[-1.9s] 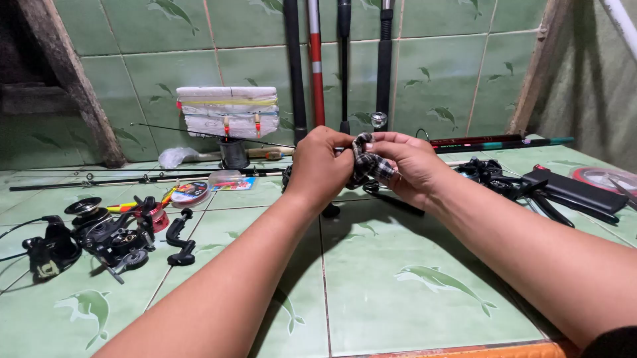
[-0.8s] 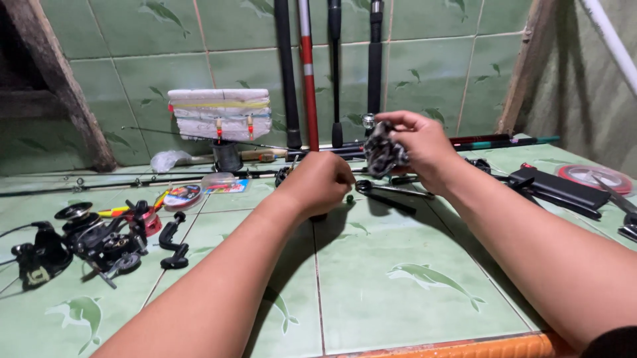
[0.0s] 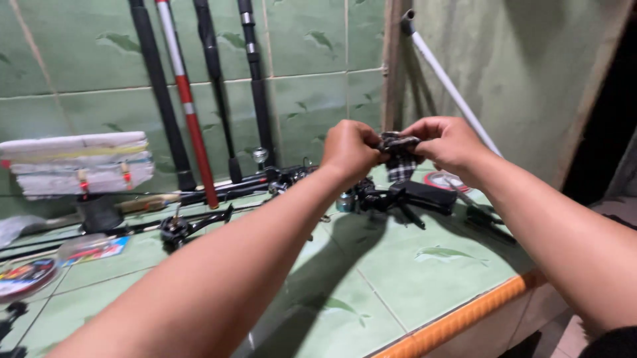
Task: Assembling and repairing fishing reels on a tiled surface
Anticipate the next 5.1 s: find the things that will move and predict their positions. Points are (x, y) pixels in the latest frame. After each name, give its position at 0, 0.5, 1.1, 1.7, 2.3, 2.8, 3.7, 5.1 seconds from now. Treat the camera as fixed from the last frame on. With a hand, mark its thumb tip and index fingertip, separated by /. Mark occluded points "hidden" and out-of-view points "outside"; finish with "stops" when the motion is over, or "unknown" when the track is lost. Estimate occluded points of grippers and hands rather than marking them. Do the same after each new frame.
black and white plaid cloth: (400, 155) (411, 178) (415, 198) stops
black fishing reel body with crank handle: (179, 230) (179, 230) (179, 230) (179, 230) (179, 230) (179, 230) (181, 230) (177, 205)
small dark reel nut: (249, 227) (249, 227) (216, 230) (88, 180) outside outside hidden hidden
left hand: (382, 159)/(381, 145) (385, 173)/(394, 162) (203, 204)/(219, 205) (129, 173)/(136, 175) outside outside (191, 244)/(183, 225) (193, 207)/(178, 193)
right hand: (415, 153)/(403, 137) (410, 150)/(414, 144) (240, 222)/(236, 225) (152, 184)/(141, 170) outside outside (224, 225)/(218, 215) (276, 225)/(286, 220)

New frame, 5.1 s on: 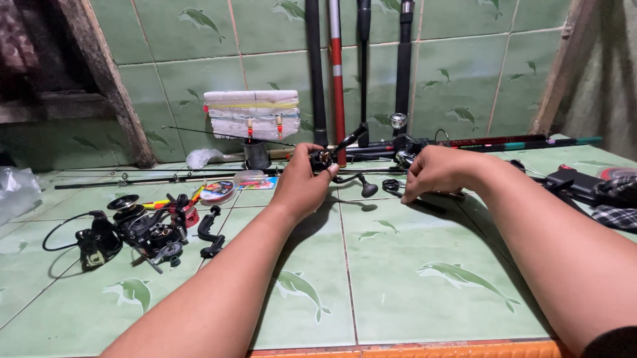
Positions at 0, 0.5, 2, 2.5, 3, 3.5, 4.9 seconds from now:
black tweezers: (425, 205) (378, 139) (357, 151) (352, 154) (353, 151) (351, 147) (344, 151)
left hand: (334, 166)/(321, 151) (334, 159)/(321, 148) (304, 128)/(322, 152) (316, 132)/(332, 161) (313, 130)/(329, 159) (312, 127)/(324, 153) (309, 135)/(321, 160)
right hand: (405, 200)/(416, 197) (391, 143)/(391, 143) (371, 150)/(369, 146) (365, 151)/(359, 151) (366, 154)/(361, 153) (359, 152)/(352, 146) (361, 157)/(361, 161)

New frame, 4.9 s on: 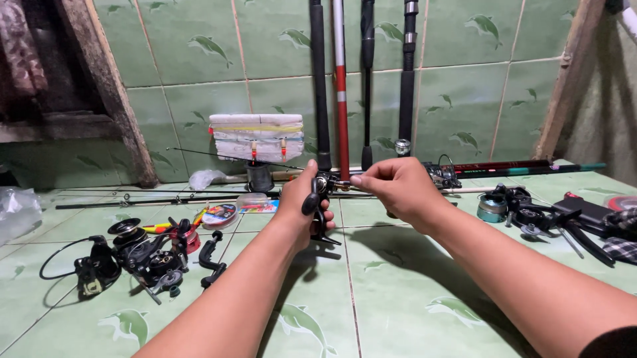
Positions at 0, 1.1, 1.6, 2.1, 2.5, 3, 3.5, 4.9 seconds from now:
black fishing reel body with crank handle: (320, 194) (319, 193) (319, 194) (320, 195) (319, 195) (322, 197) (313, 193) (347, 214)
black tweezers: (345, 183) (344, 184) (351, 187) (350, 188) (344, 188) (350, 192) (353, 182) (387, 226)
left hand: (311, 162)/(322, 186) (310, 163)/(321, 185) (310, 165)/(319, 186) (310, 165)/(318, 187) (309, 165)/(319, 188) (313, 166)/(321, 189) (303, 160)/(316, 184) (331, 205)/(333, 198)
right hand: (362, 186)/(361, 189) (357, 184)/(362, 198) (352, 195)/(356, 184) (350, 196)/(357, 186) (352, 194)/(354, 185) (355, 201)/(356, 189) (368, 183)/(369, 179) (372, 213)/(374, 216)

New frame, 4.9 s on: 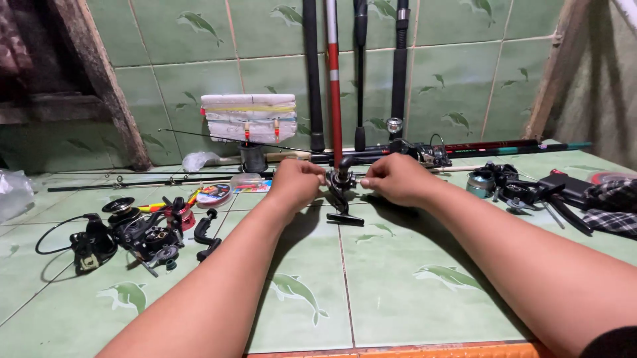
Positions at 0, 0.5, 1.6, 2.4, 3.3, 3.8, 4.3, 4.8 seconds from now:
black fishing reel body with crank handle: (340, 186) (340, 186) (340, 186) (340, 186) (364, 188) (344, 172) (355, 159) (355, 159)
black tweezers: (379, 198) (416, 207) (416, 207) (416, 207) (417, 203) (413, 162) (405, 154) (403, 153)
left hand: (324, 179)/(326, 173) (310, 199)/(313, 195) (261, 168)/(259, 177) (183, 213)/(189, 214) (380, 199)/(359, 184) (358, 158)/(354, 157) (353, 129)/(364, 157) (340, 124)/(354, 165)
right hand: (365, 187)/(367, 190) (359, 165)/(349, 161) (285, 171)/(282, 171) (229, 220)/(225, 221) (408, 208)/(417, 207) (417, 165)/(414, 165) (409, 160)/(406, 156) (408, 159)/(405, 155)

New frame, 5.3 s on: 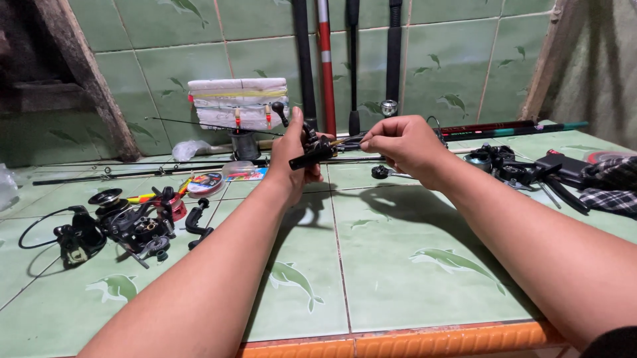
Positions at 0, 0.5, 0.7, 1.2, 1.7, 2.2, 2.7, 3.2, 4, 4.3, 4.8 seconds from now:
black fishing reel body with crank handle: (315, 149) (316, 151) (316, 154) (316, 151) (316, 153) (318, 154) (319, 155) (320, 155) (320, 159) stops
black tweezers: (354, 141) (350, 143) (349, 146) (346, 150) (341, 152) (343, 155) (345, 158) (346, 156) (350, 162) stops
left hand: (296, 108)/(328, 138) (309, 104)/(329, 142) (311, 107)/(327, 142) (332, 110)/(336, 141) (335, 114)/(335, 142) (338, 114)/(338, 143) (340, 117)/(339, 146) (340, 118)/(340, 145) (340, 123)/(338, 149) stops
right hand: (367, 147)/(364, 144) (363, 150)/(361, 148) (363, 151)/(360, 151) (354, 154)/(352, 154) (354, 151)/(356, 162) (354, 157)/(361, 165) (352, 165)/(357, 166) (351, 166)/(359, 166) (351, 170)/(352, 134) (354, 171)/(353, 130) (355, 173)/(352, 132)

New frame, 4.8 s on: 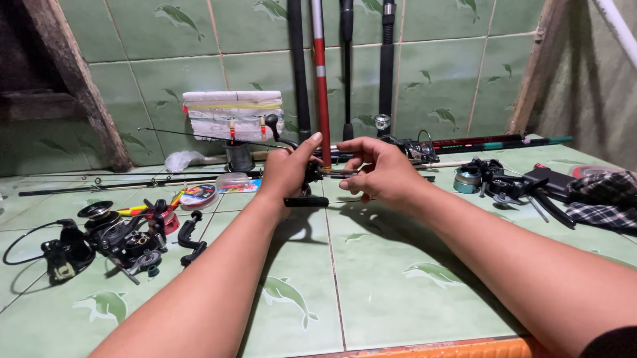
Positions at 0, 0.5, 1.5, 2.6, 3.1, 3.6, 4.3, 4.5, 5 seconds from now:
black fishing reel body with crank handle: (311, 174) (311, 177) (313, 179) (310, 185) (316, 194) (301, 168) stops
black tweezers: (340, 176) (335, 174) (339, 175) (359, 203) (342, 202) stops
left hand: (326, 140)/(325, 163) (329, 142)/(326, 165) (327, 147)/(323, 168) (313, 146)/(313, 179) (323, 152)/(307, 188) (319, 154)/(293, 177) (355, 207)/(355, 207) (352, 207)/(349, 208) (343, 159)/(342, 169)
right hand: (342, 186)/(339, 147) (341, 177)/(338, 150) (341, 190)/(337, 163) (365, 212)/(363, 202) (354, 211)/(353, 206) (359, 208)/(363, 208) (368, 210)/(369, 207) (370, 208)/(369, 207) (342, 169)/(340, 157)

